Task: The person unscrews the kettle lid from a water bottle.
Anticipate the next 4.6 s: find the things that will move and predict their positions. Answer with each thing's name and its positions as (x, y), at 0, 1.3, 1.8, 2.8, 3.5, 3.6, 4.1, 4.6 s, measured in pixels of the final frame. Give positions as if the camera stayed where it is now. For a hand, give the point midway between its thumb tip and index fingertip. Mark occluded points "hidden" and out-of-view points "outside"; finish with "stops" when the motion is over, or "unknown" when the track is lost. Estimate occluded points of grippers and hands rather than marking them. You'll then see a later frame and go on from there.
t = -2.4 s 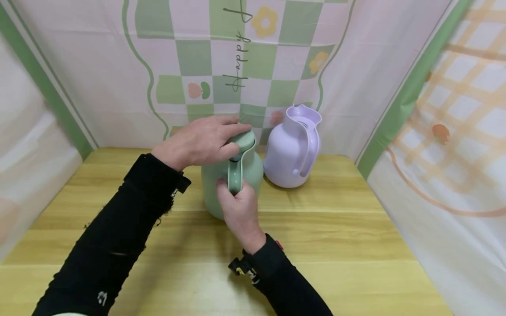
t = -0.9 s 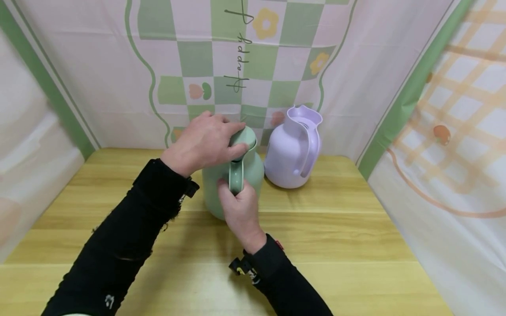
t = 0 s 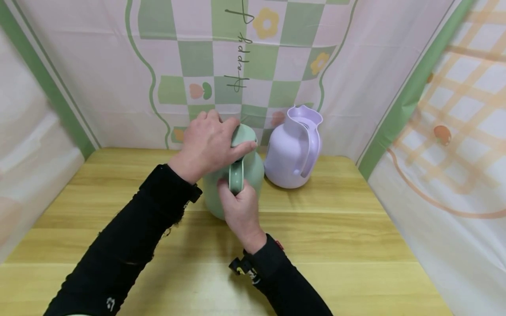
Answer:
left hand: (254, 139) (259, 136) (259, 136) (256, 138) (251, 136) (249, 138) (242, 140) (250, 131)

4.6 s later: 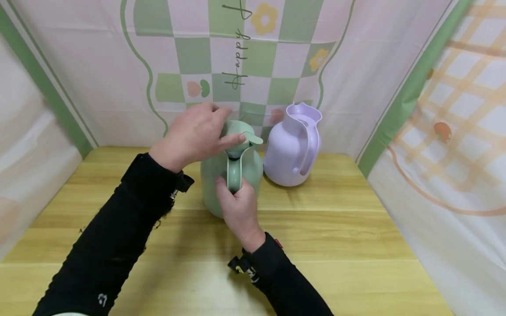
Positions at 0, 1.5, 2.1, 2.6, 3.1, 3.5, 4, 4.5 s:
left hand: (248, 129) (253, 134) (250, 137) (244, 142) (239, 144) (237, 145) (253, 129) (252, 131)

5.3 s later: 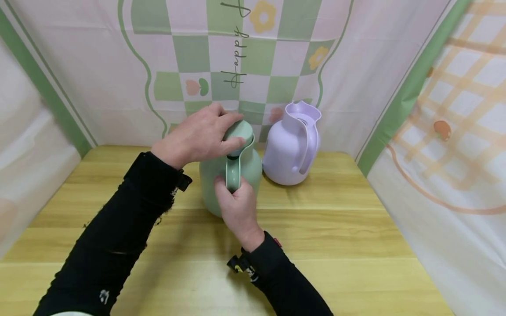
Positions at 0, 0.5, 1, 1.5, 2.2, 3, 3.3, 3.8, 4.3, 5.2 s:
green and grey kettle lid: (236, 133) (236, 133) (236, 133) (236, 132) (237, 132) (237, 132) (236, 132) (237, 129) (232, 119) (181, 125)
left hand: (253, 130) (251, 133) (251, 132) (244, 140) (248, 137) (250, 131) (250, 133) (248, 129) (242, 109) (183, 114)

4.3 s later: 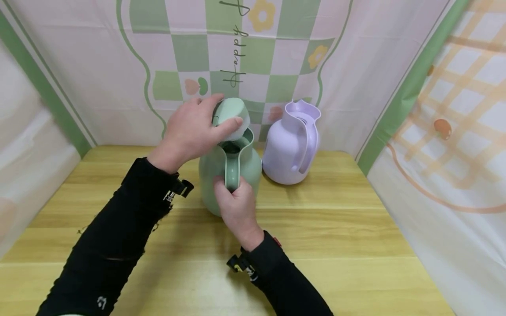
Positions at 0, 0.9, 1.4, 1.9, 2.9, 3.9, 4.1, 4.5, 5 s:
green thermos kettle: (230, 171) (229, 171) (228, 171) (218, 165) (205, 150) (205, 142) stops
green and grey kettle lid: (232, 118) (180, 125) (162, 145) (156, 151) (153, 160) (161, 160) (165, 159) (169, 160) (171, 161)
left hand: (242, 108) (182, 113) (168, 137) (159, 146) (156, 158) (169, 166) (172, 166) (175, 168) (175, 168)
right hand: (236, 187) (234, 187) (234, 186) (223, 179) (209, 158) (210, 147) stops

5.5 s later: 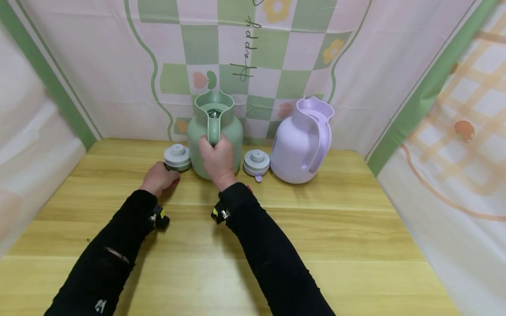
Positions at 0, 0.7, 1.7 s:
left hand: (185, 175) (186, 177) (177, 167)

